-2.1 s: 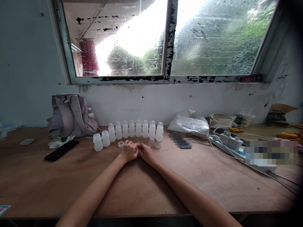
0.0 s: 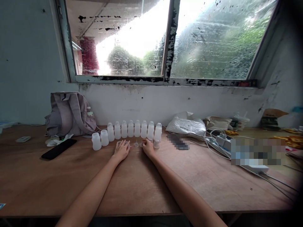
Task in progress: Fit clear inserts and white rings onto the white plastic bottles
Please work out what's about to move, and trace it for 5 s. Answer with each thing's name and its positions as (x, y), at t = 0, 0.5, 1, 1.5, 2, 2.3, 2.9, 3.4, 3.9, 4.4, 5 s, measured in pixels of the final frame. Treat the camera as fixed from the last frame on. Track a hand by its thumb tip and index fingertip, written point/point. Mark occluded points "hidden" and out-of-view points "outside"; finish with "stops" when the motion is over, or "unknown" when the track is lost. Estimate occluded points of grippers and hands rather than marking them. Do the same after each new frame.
white plastic bottle: (111, 133) (111, 133) (111, 133) (112, 133) (132, 149) (133, 149) (135, 155) (138, 151) (139, 148) (135, 154) (132, 149)
white plastic ring: (110, 127) (110, 127) (110, 127) (119, 133) (131, 141) (133, 140) (138, 144) (140, 141) (140, 138) (139, 144) (134, 141)
clear nipple insert: hidden hidden hidden hidden hidden hidden hidden hidden hidden (140, 141) (135, 137)
clear bottle cap: (109, 124) (109, 124) (109, 124) (118, 130) (130, 137) (133, 136) (139, 138) (141, 137) (142, 133) (153, 131) (150, 139)
left hand: (131, 147)/(130, 142) (131, 147)/(129, 141) (131, 144)/(129, 141) (115, 126)/(112, 124) (132, 139)/(132, 134) (137, 146)/(126, 133) (137, 145)/(142, 149) (140, 142)/(144, 146) (144, 148)/(139, 140) (141, 153)/(139, 147) (136, 148)/(133, 142)
right hand: (145, 143)/(142, 141) (149, 141)/(150, 136) (151, 142)/(151, 139) (151, 140)/(149, 137) (144, 140)/(140, 137) (138, 141)/(136, 133) (141, 135)/(138, 139) (142, 132)/(141, 136) (143, 132)/(141, 134) (152, 129)/(150, 127) (147, 141)/(147, 136)

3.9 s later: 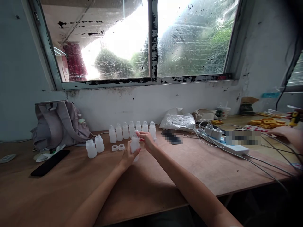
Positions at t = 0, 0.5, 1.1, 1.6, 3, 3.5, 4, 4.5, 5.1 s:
white plastic bottle: (135, 149) (132, 156) (128, 151) (129, 151) (129, 151) (131, 159) (124, 155) (124, 158) (118, 143)
white plastic ring: (135, 139) (135, 145) (129, 142) (130, 142) (131, 142) (133, 146) (128, 143) (131, 147) (135, 146)
clear nipple insert: hidden (136, 142) (130, 138) (131, 138) (131, 138) (130, 138) (129, 139) (133, 143) (137, 145)
clear bottle cap: (136, 134) (147, 130) (145, 139) (145, 141) hidden (145, 143) stops
left hand: (140, 149)/(135, 141) (138, 153)/(135, 148) (133, 149)/(129, 143) (133, 149)/(130, 143) (134, 150)/(129, 143) (137, 155)/(137, 155) (126, 148)/(133, 149) (126, 145)/(133, 152) (123, 140)/(117, 135)
right hand: (137, 132)/(135, 135) (145, 129)/(144, 127) (143, 141)/(142, 136) (146, 138)/(146, 135) (143, 140)/(141, 139) (128, 143)/(130, 143) (132, 142)/(129, 141) (134, 139)/(134, 142) (137, 140)/(135, 140)

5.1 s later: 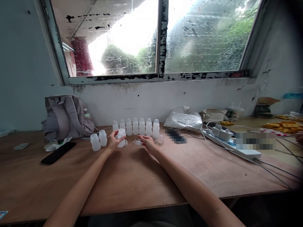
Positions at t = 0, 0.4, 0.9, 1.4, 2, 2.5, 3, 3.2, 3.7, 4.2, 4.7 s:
white plastic bottle: (121, 138) (113, 130) (111, 136) stops
white plastic ring: (138, 143) (135, 146) (135, 150) (132, 150) (131, 146) (126, 142) hidden hidden hidden hidden hidden
clear nipple insert: (140, 141) (136, 143) (135, 146) (133, 147) (133, 144) hidden hidden hidden (132, 136) (134, 132) (130, 141)
left hand: (126, 136)/(121, 131) (116, 127)/(113, 124) (113, 132)/(110, 129) (128, 145)/(129, 141) (128, 147)/(128, 142) (126, 147)/(126, 140) (125, 148)/(127, 141) (125, 148)/(128, 141) (127, 147)/(126, 140) (129, 143)/(128, 141) (127, 144)/(126, 139)
right hand: (140, 137)/(138, 136) (136, 140)/(135, 141) (133, 144)/(133, 145) (132, 148)/(133, 147) (134, 144)/(132, 142) (127, 140)/(126, 140) (127, 140)/(126, 139) (127, 140)/(126, 139) (131, 134)/(131, 131) (135, 134)/(136, 130) (131, 142)/(130, 140)

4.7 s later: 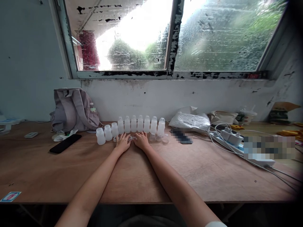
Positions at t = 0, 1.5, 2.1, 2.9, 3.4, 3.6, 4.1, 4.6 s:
white plastic bottle: (121, 126) (121, 126) (121, 126) (121, 126) (121, 126) (122, 126) (124, 122) (136, 143)
white plastic ring: (120, 121) (120, 121) (120, 121) (120, 121) (120, 121) (121, 121) (123, 115) (136, 135)
clear bottle cap: (120, 118) (120, 118) (120, 118) (120, 118) (120, 118) (121, 117) (123, 113) (137, 130)
left hand: (131, 140)/(130, 135) (133, 142)/(134, 137) (134, 142)/(134, 138) (132, 141)/(132, 136) (127, 130)/(126, 123) (123, 122)/(121, 115) (127, 115)/(125, 111) (142, 145)/(134, 132)
right hand: (135, 138)/(134, 137) (151, 141)/(149, 142) (151, 142)/(148, 141) (151, 141)/(149, 141) (152, 141)/(149, 140) (151, 142)/(149, 142) (152, 141)/(149, 142) (149, 138)/(146, 137)

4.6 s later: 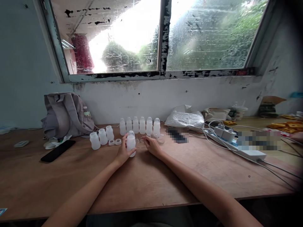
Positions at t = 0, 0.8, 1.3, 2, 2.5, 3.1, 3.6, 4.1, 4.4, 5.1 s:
white plastic bottle: (131, 146) (132, 151) (131, 150) (137, 158) (127, 151) (130, 149) (128, 145) (118, 130) stops
white plastic ring: (131, 137) (138, 140) (132, 139) (141, 146) (133, 139) (140, 138) (138, 143) (138, 145) (137, 149) (135, 154)
clear nipple insert: hidden (140, 134) (132, 135) (133, 135) (135, 135) (142, 136) (141, 141) (140, 143) (138, 146) (136, 151)
clear bottle cap: (131, 133) (141, 134) (149, 139) hidden hidden hidden hidden hidden hidden (151, 144)
left hand: (136, 148)/(129, 134) (131, 147)/(140, 150) (132, 145)/(138, 144) (141, 159)/(142, 154) (127, 148)/(137, 147) (130, 140)/(133, 140) (130, 146)/(129, 139) (122, 128)/(118, 124) stops
right hand: (144, 140)/(141, 139) (143, 132)/(138, 136) (148, 141)/(150, 137) (137, 141)/(143, 147) (139, 140)/(140, 136) (145, 135)/(143, 134) (142, 138)/(140, 139) (140, 140)/(139, 141) (138, 143)/(137, 144) (133, 154)/(135, 151)

